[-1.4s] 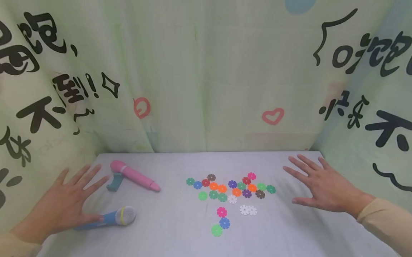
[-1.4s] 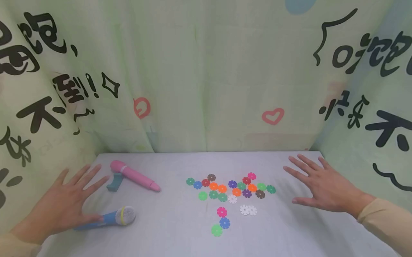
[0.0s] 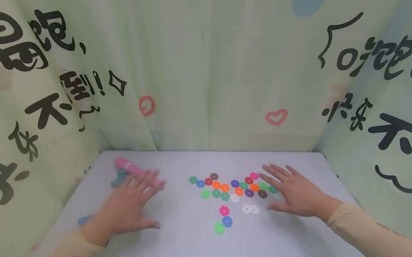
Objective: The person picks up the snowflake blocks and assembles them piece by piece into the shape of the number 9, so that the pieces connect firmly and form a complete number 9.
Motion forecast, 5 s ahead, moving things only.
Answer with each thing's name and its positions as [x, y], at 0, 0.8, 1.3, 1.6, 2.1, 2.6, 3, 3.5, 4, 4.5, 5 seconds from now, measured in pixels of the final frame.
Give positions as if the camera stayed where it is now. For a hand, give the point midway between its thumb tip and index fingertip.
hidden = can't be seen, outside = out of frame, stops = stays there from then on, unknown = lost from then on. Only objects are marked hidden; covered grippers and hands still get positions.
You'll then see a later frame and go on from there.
light green snowflake block: [220, 228] [220, 228] [220, 228] [220, 228] [219, 230] [215, 231] [214, 230] [210, 220] [209, 214] stops
blue snowflake block: [227, 221] [227, 221] [227, 221] [227, 221] [227, 222] [222, 228] [221, 228] [225, 218] [218, 214] stops
left hand: [169, 201] [216, 219] [221, 225] [224, 228] [224, 228] [221, 229] [219, 229] [217, 222] [216, 218] stops
right hand: [267, 190] [244, 212] [241, 217] [236, 220] [233, 219] [232, 220] [227, 225] [228, 214] [224, 212] stops

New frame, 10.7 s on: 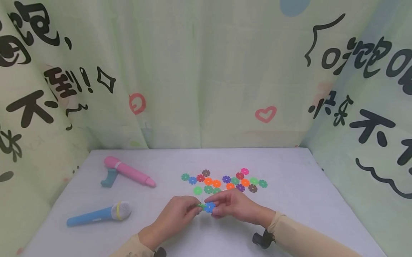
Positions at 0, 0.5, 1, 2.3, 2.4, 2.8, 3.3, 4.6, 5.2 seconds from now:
light green snowflake block: [202, 206] [201, 205] [199, 206] [192, 206] [192, 206] [191, 207] [192, 208] [190, 210] [192, 211]
blue snowflake block: [210, 207] [210, 207] [207, 209] [199, 206] [199, 206] [198, 207] [200, 207] [198, 209] [200, 212]
pink snowflake block: hidden hidden hidden [217, 205] [217, 205] [219, 205] [211, 205] [207, 209] [208, 211]
right hand: [214, 204] [215, 204] [216, 204] [226, 200] [224, 202] [224, 203] [216, 202] [212, 209] [213, 211]

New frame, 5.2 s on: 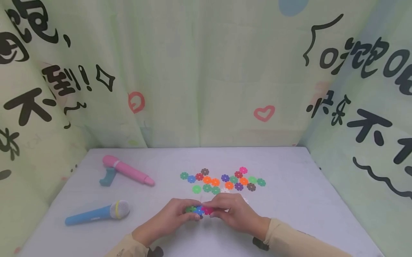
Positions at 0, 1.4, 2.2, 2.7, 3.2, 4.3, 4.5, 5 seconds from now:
light green snowflake block: [191, 210] [190, 214] [189, 213] [188, 213] [188, 212] hidden hidden [190, 226]
blue snowflake block: [199, 211] [197, 213] [194, 212] [195, 210] [193, 209] hidden hidden [194, 222]
pink snowflake block: [207, 210] [202, 207] [198, 206] [200, 204] [199, 205] [196, 207] [196, 208] [198, 210]
white snowflake block: hidden hidden [237, 202] [212, 204] [208, 204] [203, 205] stops
right hand: [212, 209] [215, 201] [241, 200] [219, 202] [214, 203] [210, 202] [212, 204] [216, 204]

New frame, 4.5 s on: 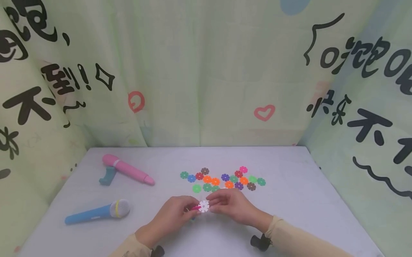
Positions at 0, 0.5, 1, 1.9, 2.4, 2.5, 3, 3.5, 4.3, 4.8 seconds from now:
blue snowflake block: hidden [194, 221] [193, 220] [190, 217] [189, 217] [190, 217] [191, 220] [189, 223] [189, 225] [185, 224]
white snowflake block: [245, 203] [245, 203] [245, 203] [225, 200] [211, 202] [210, 202] [208, 205] [208, 206] stops
right hand: [212, 203] [216, 203] [249, 200] [230, 198] [216, 200] [215, 201] [215, 203] [213, 205] stops

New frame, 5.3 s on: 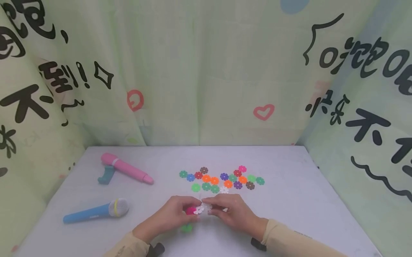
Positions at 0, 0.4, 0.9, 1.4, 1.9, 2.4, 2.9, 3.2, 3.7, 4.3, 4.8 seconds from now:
white snowflake block: [199, 210] [196, 209] [194, 210] [193, 212] [193, 211] [193, 210] [193, 211] [193, 209] [193, 209] [193, 211] [190, 210]
white snowflake block: [206, 207] [201, 204] [197, 203] [196, 206] [197, 204] [197, 203] [198, 204] [198, 204] [198, 204] [198, 208] [196, 208]
white snowflake block: [224, 190] [224, 190] [224, 190] [225, 192] [227, 194] [222, 196] [210, 202] [210, 202] [209, 203] [207, 207] [204, 208]
right hand: [211, 206] [216, 200] [237, 192] [230, 192] [231, 194] [227, 195] [216, 199] [215, 200] [214, 201] [213, 204] [224, 201]

